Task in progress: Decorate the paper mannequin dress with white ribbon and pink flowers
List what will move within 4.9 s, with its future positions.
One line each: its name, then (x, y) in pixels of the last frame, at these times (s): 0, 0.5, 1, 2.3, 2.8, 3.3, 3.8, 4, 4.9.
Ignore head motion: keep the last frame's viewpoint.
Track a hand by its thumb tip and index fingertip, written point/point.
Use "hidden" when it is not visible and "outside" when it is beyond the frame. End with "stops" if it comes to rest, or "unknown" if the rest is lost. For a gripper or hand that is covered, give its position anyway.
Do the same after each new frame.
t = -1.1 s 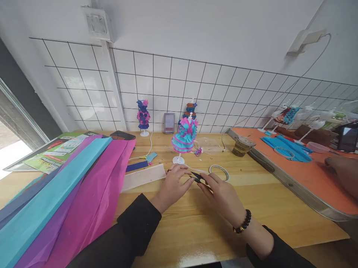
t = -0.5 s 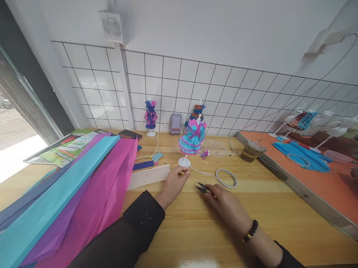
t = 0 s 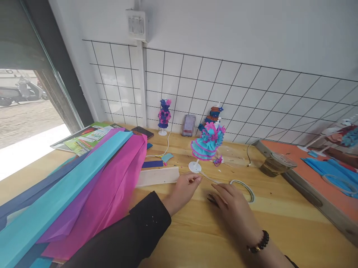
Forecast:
left hand: (202, 178)/(205, 182) (200, 177)/(207, 183) (202, 179)/(208, 187) (202, 180)/(207, 186) (188, 170)/(187, 176) (198, 180)/(201, 182) (203, 182)/(208, 185) (203, 181)/(208, 183) (201, 180)/(206, 179)
right hand: (214, 195)/(210, 186) (205, 183)/(199, 178) (207, 184)/(202, 181) (209, 183)/(203, 181) (207, 184)/(203, 180) (204, 185)/(201, 178) (206, 183)/(201, 178) (205, 185)/(201, 177) (208, 182)/(202, 177)

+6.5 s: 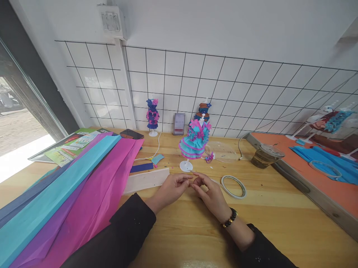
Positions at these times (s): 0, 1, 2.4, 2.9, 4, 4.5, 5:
left hand: (192, 182)/(197, 180) (192, 184)/(197, 178) (191, 178)/(193, 174) (190, 176)/(192, 172) (189, 176)/(191, 170) (189, 176)/(191, 172) (184, 158)/(178, 147)
right hand: (194, 185)/(192, 174) (191, 187)/(191, 174) (193, 184)/(192, 173) (194, 185)/(192, 173) (195, 184)/(192, 185) stops

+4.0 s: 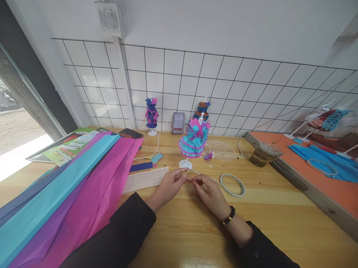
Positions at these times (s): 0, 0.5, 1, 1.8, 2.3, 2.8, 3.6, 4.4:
left hand: (189, 175)/(190, 169) (188, 175)/(191, 171) (183, 157)/(177, 146) (199, 138)/(185, 117) (197, 138)/(184, 118) (198, 138)/(185, 118) (198, 138)/(186, 118) (198, 136)/(188, 118)
right hand: (194, 183)/(191, 184) (194, 184)/(192, 187) (193, 184)/(191, 187) (203, 170)/(202, 173) (203, 142)/(200, 141) (201, 139)/(199, 137) stops

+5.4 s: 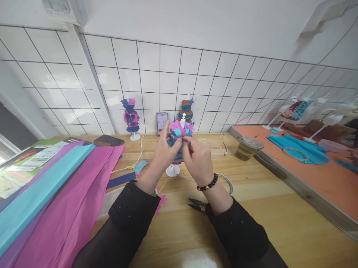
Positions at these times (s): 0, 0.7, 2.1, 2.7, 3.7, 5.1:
small snippet of white tape: hidden hidden hidden (144, 127) (148, 130) (215, 171)
left hand: (181, 139)/(171, 121) (183, 139)/(173, 121) (150, 123)/(154, 122) (142, 129)/(160, 142) (148, 134)/(167, 144) (214, 171)/(215, 178)
right hand: (186, 143)/(182, 139) (189, 143)/(184, 138) (231, 144)/(226, 144) (225, 145)/(220, 142) (218, 145)/(219, 142) (220, 174)/(220, 170)

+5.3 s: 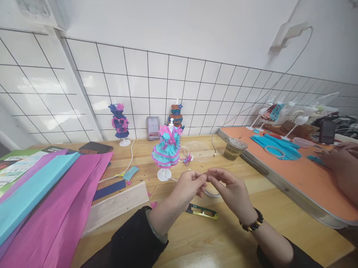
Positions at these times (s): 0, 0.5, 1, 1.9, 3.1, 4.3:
small snippet of white tape: (206, 174) (201, 177) (201, 183) (194, 179) (156, 205) (156, 208)
left hand: (210, 175)/(206, 182) (203, 174)/(203, 184) (206, 188)/(207, 183) (196, 181)/(194, 185) (157, 203)/(156, 216) (156, 208)/(157, 218)
right hand: (209, 178)/(208, 174) (205, 180)/(203, 176) (209, 161)/(205, 156) (197, 181)/(194, 172) (163, 206)/(157, 206) (158, 208)/(154, 210)

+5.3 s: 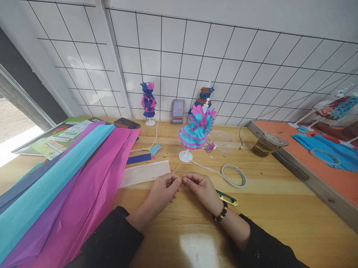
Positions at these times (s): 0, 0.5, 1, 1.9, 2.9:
small snippet of white tape: (181, 179) (180, 178) (186, 174) (188, 174) (195, 167)
left hand: (180, 180)/(180, 187) (182, 180)/(180, 187) (183, 179)/(181, 172) (175, 161)/(167, 148) (206, 128)/(181, 98)
right hand: (182, 179)/(179, 180) (182, 180)/(179, 179) (191, 173)/(186, 175) (189, 176)/(189, 173) (194, 168)/(193, 170)

